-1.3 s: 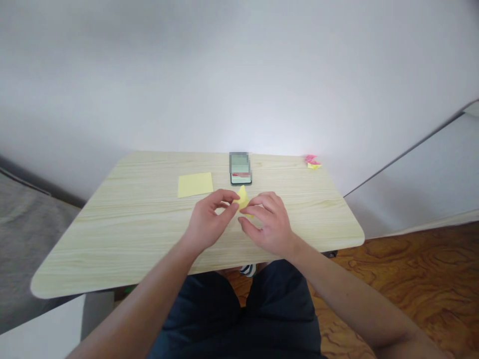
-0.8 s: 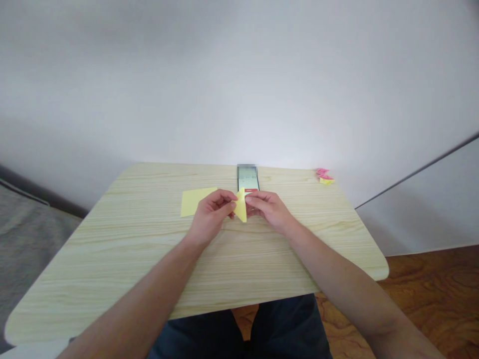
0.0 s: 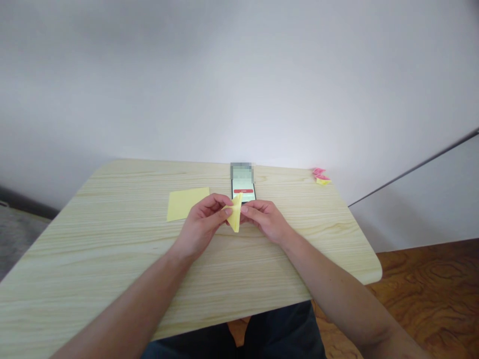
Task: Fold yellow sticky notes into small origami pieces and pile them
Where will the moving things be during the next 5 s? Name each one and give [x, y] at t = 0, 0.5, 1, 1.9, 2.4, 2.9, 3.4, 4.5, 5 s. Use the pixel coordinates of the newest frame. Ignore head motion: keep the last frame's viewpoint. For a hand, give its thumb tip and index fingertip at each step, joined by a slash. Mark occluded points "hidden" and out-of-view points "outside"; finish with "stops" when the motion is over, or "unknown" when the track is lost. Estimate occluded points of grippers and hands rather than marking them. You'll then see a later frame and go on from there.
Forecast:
left hand: [233, 210]/[230, 206] [233, 211]/[233, 207] [234, 212]/[232, 208] [237, 215]/[234, 212] [239, 217]/[233, 206] [240, 222]/[235, 203] [236, 215]/[231, 202] [237, 215]/[237, 222] [236, 213]/[233, 222]
right hand: [242, 210]/[236, 213] [242, 211]/[237, 216] [240, 212]/[237, 218] [239, 214]/[238, 218] [238, 213]/[242, 218] [241, 212]/[243, 215] [241, 212]/[247, 219] [240, 214]/[241, 218] [239, 215]/[241, 219]

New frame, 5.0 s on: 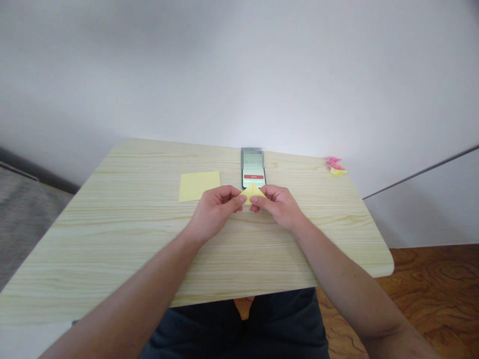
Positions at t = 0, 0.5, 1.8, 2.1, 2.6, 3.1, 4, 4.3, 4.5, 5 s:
folded yellow sticky note: [251, 193] [249, 192] [249, 189] [250, 188] [254, 189] [254, 192] [248, 198] [251, 201] [251, 202] [248, 206]
left hand: [248, 197]/[244, 206] [244, 193]/[241, 200] [243, 191]/[238, 200] [239, 189]/[235, 199] [243, 191]/[239, 197] [243, 195]/[240, 196] [246, 197]/[243, 195] [247, 200]/[246, 194] [245, 200]/[245, 196] [244, 201]/[242, 197]
right hand: [251, 199]/[252, 203] [255, 198]/[255, 203] [259, 192]/[258, 202] [261, 190]/[260, 200] [257, 193]/[256, 198] [257, 194]/[262, 202] [254, 200]/[256, 188] [255, 199]/[256, 196] [256, 198]/[256, 195] [253, 202]/[255, 198]

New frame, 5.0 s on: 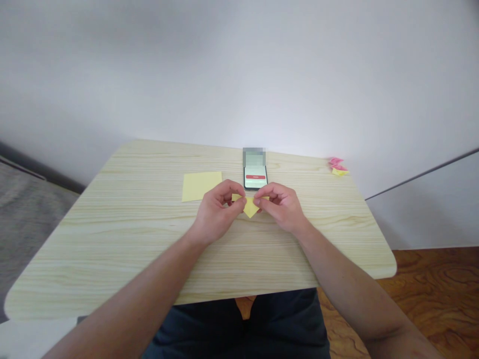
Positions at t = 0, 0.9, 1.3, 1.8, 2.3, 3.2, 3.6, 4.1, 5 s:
right hand: [255, 202]/[256, 198] [252, 205]/[254, 199] [256, 201]/[257, 198] [255, 201]/[257, 196] [255, 200]/[255, 190] [258, 195]/[255, 196] [255, 198]/[252, 198] [257, 198]/[254, 198] [260, 194]/[257, 193]

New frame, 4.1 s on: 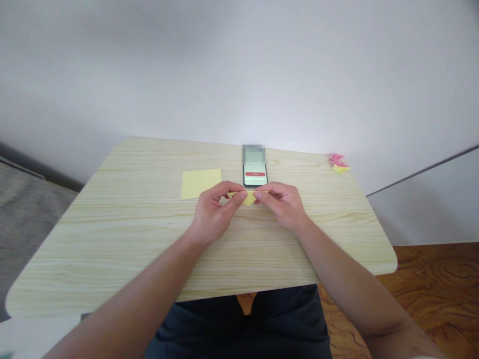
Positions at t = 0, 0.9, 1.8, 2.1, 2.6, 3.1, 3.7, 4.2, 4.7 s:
left hand: [247, 194]/[246, 194] [242, 190]/[241, 192] [244, 192]/[244, 197] [246, 193]/[246, 195] [237, 187]/[237, 189] [250, 197]/[243, 201] [249, 197]/[244, 206] [247, 192]/[245, 190] [245, 191]/[247, 188]

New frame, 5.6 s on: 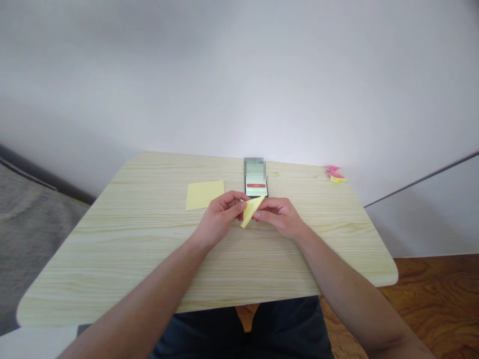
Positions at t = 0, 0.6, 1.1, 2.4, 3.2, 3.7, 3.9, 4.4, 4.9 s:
right hand: [255, 217]/[252, 215] [255, 215]/[254, 206] [255, 209]/[257, 203] [255, 209]/[252, 210] [259, 201]/[259, 217] [254, 213]/[259, 218] [254, 217]/[258, 218] [257, 209]/[258, 208] [256, 213]/[257, 212]

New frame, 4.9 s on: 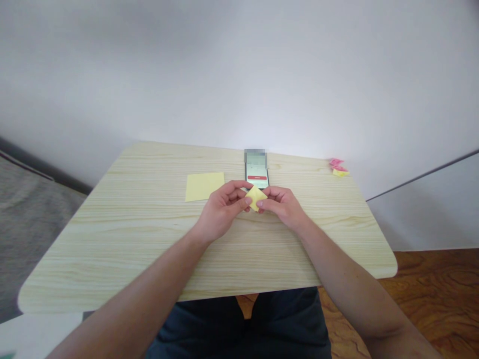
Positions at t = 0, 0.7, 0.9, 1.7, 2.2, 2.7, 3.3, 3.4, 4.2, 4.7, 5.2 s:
left hand: [255, 199]/[253, 187] [251, 195]/[249, 191] [251, 195]/[250, 192] [252, 204]/[248, 192] [252, 206]/[252, 192] [250, 196]/[245, 191] [251, 199]/[245, 200] [251, 200]/[246, 201] [251, 199]/[249, 204] stops
right hand: [256, 205]/[258, 204] [256, 209]/[255, 205] [255, 209]/[255, 207] [254, 209]/[253, 208] [254, 209]/[256, 206] [260, 198]/[255, 196] [257, 199]/[256, 196] [257, 198]/[255, 197] [254, 202]/[251, 200] stops

